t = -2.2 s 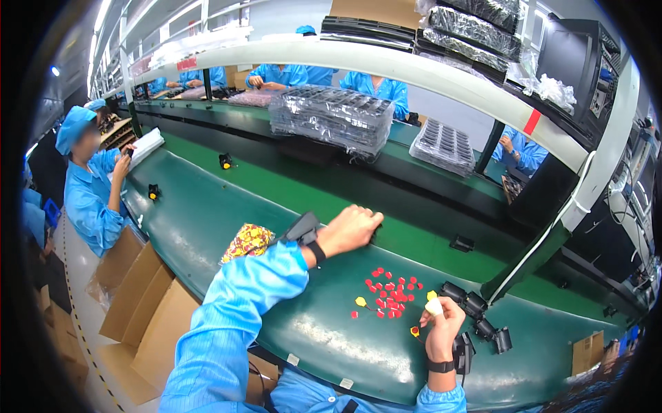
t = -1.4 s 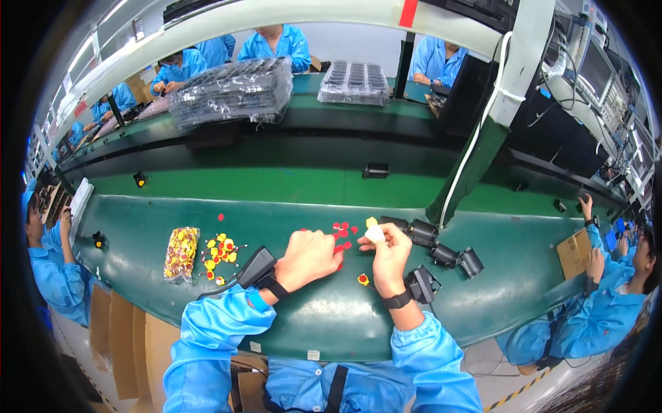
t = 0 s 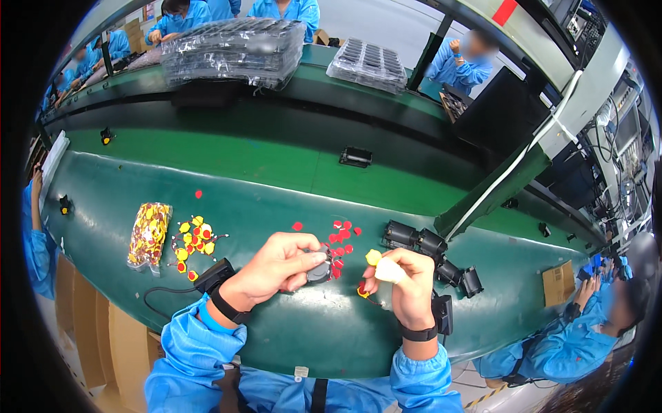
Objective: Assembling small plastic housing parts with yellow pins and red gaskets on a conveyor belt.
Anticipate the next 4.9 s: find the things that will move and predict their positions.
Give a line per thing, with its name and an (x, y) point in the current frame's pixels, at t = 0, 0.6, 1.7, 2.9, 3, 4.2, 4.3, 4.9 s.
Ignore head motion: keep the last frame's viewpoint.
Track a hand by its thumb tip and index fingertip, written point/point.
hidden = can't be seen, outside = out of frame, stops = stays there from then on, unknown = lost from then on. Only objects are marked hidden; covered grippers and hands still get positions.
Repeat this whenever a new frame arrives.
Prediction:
black plastic housing: (319, 268) (335, 274) (341, 272) (365, 278) (371, 269) (285, 165) stops
yellow disc with wire lead: (373, 257) (336, 286) (340, 290) (358, 267) (359, 265) (288, 180) stops
left hand: (320, 259)/(320, 265) (329, 264)/(323, 280) (332, 284)/(326, 289) (341, 271)/(344, 275) (346, 245)/(343, 253) (189, 222)/(196, 210) (184, 216)/(194, 200) (326, 274)/(322, 262)
right hand: (382, 267)/(375, 267) (342, 291)/(342, 291) (337, 292)/(336, 296) (332, 281)/(346, 245) (339, 275)/(362, 229) (379, 246)/(375, 241) (377, 246)/(373, 242) (341, 271)/(319, 283)

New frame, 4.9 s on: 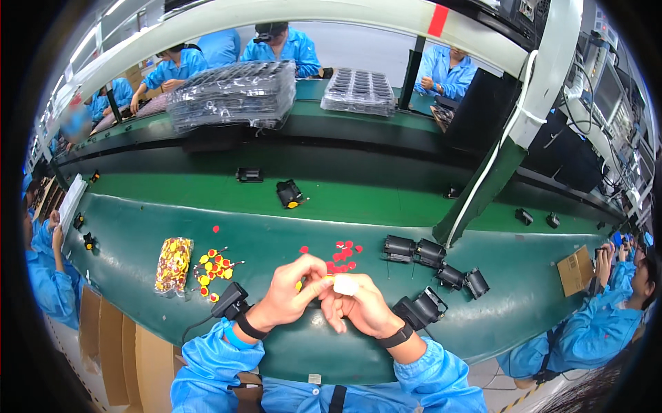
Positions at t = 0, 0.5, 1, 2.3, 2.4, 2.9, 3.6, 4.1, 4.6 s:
black plastic housing: (249, 174) (249, 174) (249, 174) (204, 168) (203, 168) (363, 298) (353, 288) (333, 273) (334, 280)
yellow disc with wire lead: (328, 280) (330, 276) (331, 278) (352, 260) (346, 262) (357, 259) (357, 258) (331, 291) (331, 294)
left hand: (329, 285)/(325, 274) (325, 287)/(328, 280) (327, 287)/(333, 289) (228, 168)/(217, 166) (218, 173)/(214, 171) (360, 320)/(350, 317) (349, 302)/(352, 304) (333, 275)/(337, 289) (335, 282)/(333, 297)
right hand: (343, 281)/(325, 293) (342, 282)/(334, 288) (345, 278)/(339, 282) (367, 261)/(361, 268) (362, 263)/(357, 270) (364, 262)/(356, 267) (366, 270)/(365, 269) (341, 296)/(342, 299) (340, 299)/(344, 301)

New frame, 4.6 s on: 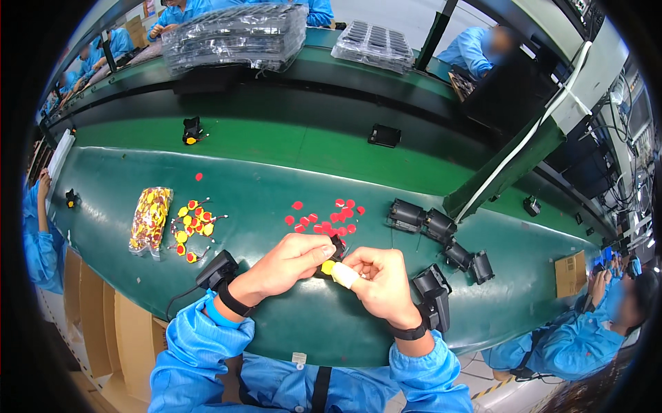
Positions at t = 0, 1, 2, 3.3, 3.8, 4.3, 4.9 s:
black plastic housing: (335, 252) (334, 250) (342, 257) (344, 142) stops
yellow disc with wire lead: (328, 267) (330, 265) (334, 268) (346, 156) stops
yellow disc with wire lead: hidden hidden hidden hidden (336, 265) (344, 252) (382, 230)
left hand: (330, 250)/(326, 267) (332, 250)/(326, 266) (325, 258)/(331, 259) (187, 213)/(182, 206) (334, 272)/(339, 266) (334, 258)/(336, 251) (311, 237)/(309, 232)
right hand: (334, 270)/(339, 273) (337, 267)/(340, 268) (318, 272)/(330, 230) (371, 242)/(372, 234) (349, 253)/(328, 262) (357, 253)/(345, 255) (395, 236)/(388, 244)

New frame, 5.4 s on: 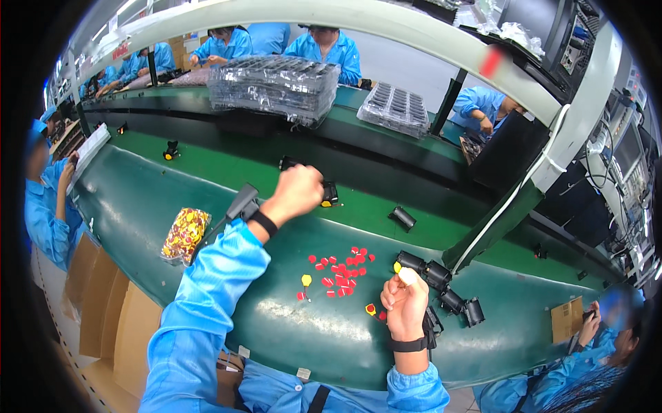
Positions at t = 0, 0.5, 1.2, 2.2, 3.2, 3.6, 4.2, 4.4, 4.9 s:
black plastic housing: (291, 164) (312, 158) (364, 304) (346, 287) (344, 288) (370, 273) (353, 199) stops
yellow disc with wire lead: (398, 267) (395, 270) (384, 274) (344, 295) (363, 283) (371, 279) (357, 210) stops
left hand: (317, 187)/(313, 188) (320, 175)/(308, 183) (337, 300)/(348, 311) (342, 294)/(331, 308) (338, 303)/(340, 305) (365, 272)/(361, 281) (278, 218)/(273, 214) (223, 232)/(220, 222) (235, 236)/(227, 229)
right hand: (407, 272)/(401, 280) (396, 270)/(392, 278) (378, 288)/(374, 290) (346, 308)/(348, 315) (333, 309)/(349, 280) (351, 293)/(383, 254) (378, 286)/(382, 273) (371, 291)/(373, 276) (370, 290)/(372, 280)

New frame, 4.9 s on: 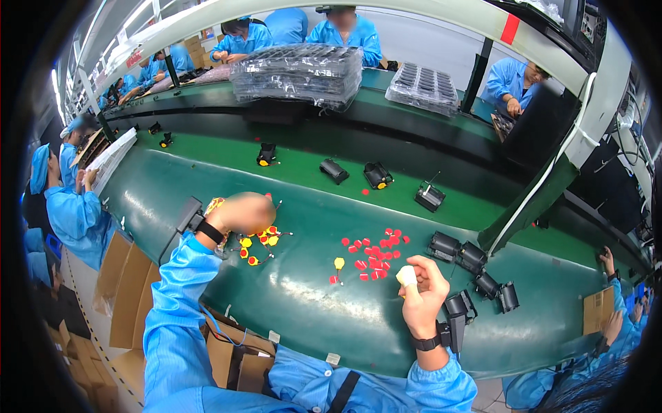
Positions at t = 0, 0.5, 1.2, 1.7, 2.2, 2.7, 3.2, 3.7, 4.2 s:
black plastic housing: (429, 196) (429, 196) (429, 196) (429, 196) (429, 196) (421, 197) (424, 288) (376, 251) (388, 264)
yellow disc with wire lead: hidden (381, 269) (391, 267) (391, 269) (435, 254) (449, 253) (450, 262) (398, 266) (380, 280)
left hand: (270, 222)/(262, 216) (355, 280)/(365, 276) (374, 279)/(377, 282) (374, 282)/(375, 285) (384, 235)/(368, 231) (395, 216)/(395, 210) (392, 285)/(402, 298) (366, 258)/(358, 266) (375, 274)/(368, 288)
right hand: (406, 273)/(408, 262) (389, 280)/(375, 288) (391, 279)/(386, 283) (388, 278)/(384, 283) (427, 262)/(424, 270) (430, 254)/(425, 261) (441, 271)/(439, 272) (401, 278)/(398, 277) (383, 288)/(384, 291)

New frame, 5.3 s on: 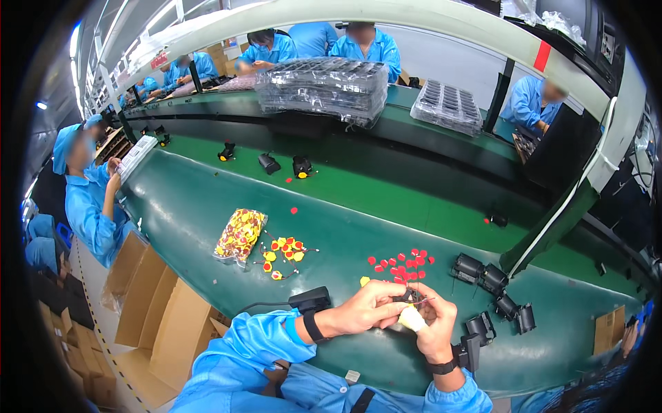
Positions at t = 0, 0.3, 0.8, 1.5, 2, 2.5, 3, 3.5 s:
black plastic housing: (413, 303) (416, 304) (400, 190) (367, 178) stops
black plastic housing: (269, 163) (269, 163) (269, 163) (281, 144) (355, 224) (346, 223) stops
yellow disc with wire lead: (410, 307) (402, 283) (390, 244) (370, 188) stops
yellow disc with wire lead: hidden hidden hidden hidden hidden hidden (329, 249) (408, 299)
left hand: (407, 308)/(407, 315) (409, 307)/(414, 309) (392, 190)/(378, 189) (269, 159)/(273, 140) (317, 231)/(356, 225) (289, 226)/(285, 220) (326, 259)/(325, 252) (403, 303)/(411, 294)
right hand: (398, 312)/(410, 287) (407, 308)/(417, 284) (449, 287)/(455, 271) (429, 291)/(429, 286) (428, 293)/(429, 289) (428, 295)/(428, 293) (426, 300)/(424, 296) (425, 304)/(411, 310)

